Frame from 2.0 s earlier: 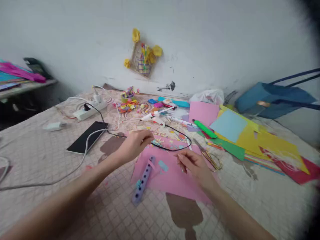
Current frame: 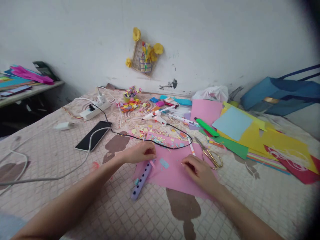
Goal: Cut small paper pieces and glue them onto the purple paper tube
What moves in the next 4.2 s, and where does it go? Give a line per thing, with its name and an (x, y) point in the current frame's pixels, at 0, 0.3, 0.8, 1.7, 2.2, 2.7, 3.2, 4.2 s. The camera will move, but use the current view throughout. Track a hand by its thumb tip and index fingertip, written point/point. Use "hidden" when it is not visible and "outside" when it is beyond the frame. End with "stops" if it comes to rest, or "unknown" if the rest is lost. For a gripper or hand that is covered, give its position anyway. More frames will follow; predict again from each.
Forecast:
purple paper tube with black dots: (142, 179) (138, 171) (133, 157) stops
small light blue paper piece: (164, 163) (164, 163) (164, 163) (169, 157) (162, 147) (167, 153) (169, 157) (172, 159)
left hand: (156, 157)/(154, 158) (147, 148)/(146, 151) (138, 138)/(136, 141) (165, 150)/(165, 150) (161, 148)/(160, 150) (164, 152)/(166, 150) (170, 155)/(167, 159) (173, 162)/(170, 162)
right hand: (185, 165)/(182, 166) (185, 165)/(181, 166) (183, 166)/(179, 167) (172, 163)/(172, 163) (169, 169)/(163, 169) (172, 159)/(172, 160) (174, 156)/(174, 162) (175, 157)/(176, 161)

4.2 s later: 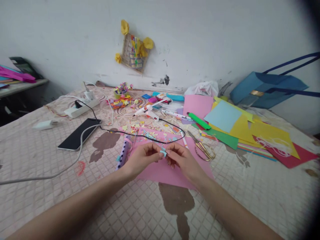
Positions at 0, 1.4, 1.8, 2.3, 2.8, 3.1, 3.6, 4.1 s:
small light blue paper piece: (163, 153) (163, 153) (162, 155) (163, 159) (162, 158) (162, 158) (161, 157) (162, 155)
left hand: (165, 155)/(162, 156) (165, 154)/(161, 159) (166, 157)/(161, 161) (165, 157)/(161, 161) (163, 153)/(159, 160) (162, 155)/(158, 161) (162, 154)/(158, 159) (164, 155)/(159, 158)
right hand: (167, 150)/(167, 155) (168, 148)/(166, 158) (165, 153)/(166, 160) (164, 155)/(167, 161) (165, 156)/(168, 162) (164, 156)/(167, 162) (162, 158)/(166, 161) (167, 151)/(168, 157)

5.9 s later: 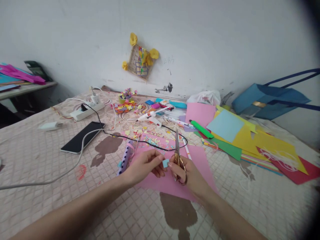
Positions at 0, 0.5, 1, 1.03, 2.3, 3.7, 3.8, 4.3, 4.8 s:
small light blue paper piece: (166, 163) (158, 147) (165, 162) (166, 162) (154, 143) (157, 147) (157, 147) (163, 163) (165, 168)
gold-handled scissors: (178, 159) (175, 170) (180, 162) (180, 163) (168, 176) (173, 177) (173, 177) (179, 162) (177, 164)
left hand: (166, 158)/(164, 164) (158, 148)/(155, 151) (168, 164)/(164, 163) (167, 161)/(164, 163) (154, 142)/(151, 146) (158, 149)/(155, 153) (158, 149)/(154, 153) (167, 164)/(161, 168) (168, 166)/(163, 171)
right hand: (168, 162)/(171, 168) (176, 164)/(165, 176) (168, 164)/(170, 168) (168, 165)/(171, 169) (172, 168)/(158, 191) (171, 169)/(169, 190) (171, 170)/(170, 191) (168, 166)/(170, 170) (166, 170)/(169, 173)

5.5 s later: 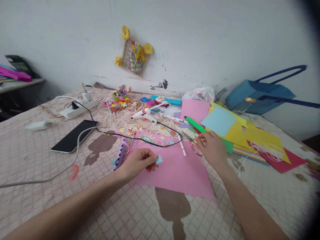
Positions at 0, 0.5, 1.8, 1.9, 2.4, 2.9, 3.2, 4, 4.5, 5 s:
small light blue paper piece: (159, 159) (161, 162) (160, 165) (160, 165) (163, 159) (165, 163) (164, 162) (163, 165) (163, 161) (162, 160)
left hand: (161, 157)/(156, 163) (162, 158)/(159, 165) (161, 163)/(158, 165) (161, 161)/(157, 164) (158, 158)/(158, 158) (154, 160)/(161, 153) (154, 155)/(158, 160) (159, 166)/(164, 166) (163, 162)/(162, 164) (164, 163)/(161, 159)
right hand: (196, 139)/(197, 140) (164, 162)/(167, 167) (161, 165)/(164, 170) (161, 165)/(164, 170) (169, 154)/(169, 157) (166, 159)/(169, 164) (166, 159)/(169, 165) (165, 160)/(167, 165) (167, 158)/(165, 167) (164, 162)/(166, 167)

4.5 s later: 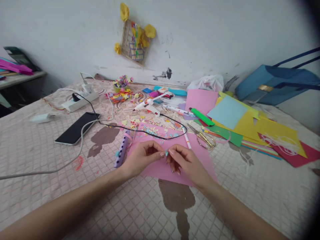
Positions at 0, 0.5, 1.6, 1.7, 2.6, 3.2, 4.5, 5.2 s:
right hand: (170, 150)/(169, 159) (167, 154)/(169, 159) (172, 157)/(165, 158) (171, 158)/(165, 160) (168, 156)/(168, 160) (169, 152)/(169, 160) stops

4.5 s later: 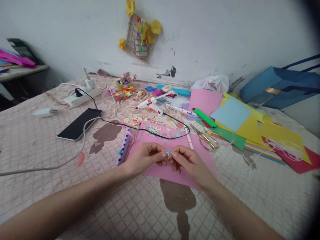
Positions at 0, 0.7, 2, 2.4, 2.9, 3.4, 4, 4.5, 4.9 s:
small light blue paper piece: (169, 153) (167, 156) (167, 153) (167, 159) (172, 152) (174, 145) (167, 149) (166, 154) (167, 156)
black glue gun cord: (147, 131) (147, 131) (147, 131) (147, 131) (147, 131) (155, 136) (148, 130) stops
left hand: (170, 156)/(169, 160) (170, 157)/(166, 161) (169, 158)/(164, 161) (169, 158)/(163, 162) (159, 154)/(158, 156) (158, 144)/(158, 147) (162, 154)/(164, 149) (163, 154)/(166, 154) (165, 156)/(167, 156)
right hand: (172, 153)/(172, 161) (172, 151)/(170, 161) (172, 151)/(171, 160) (170, 155)/(170, 165) (171, 153)/(172, 152) (175, 148)/(176, 149) (169, 149)/(169, 152) (169, 153)/(171, 160) (170, 154)/(171, 160)

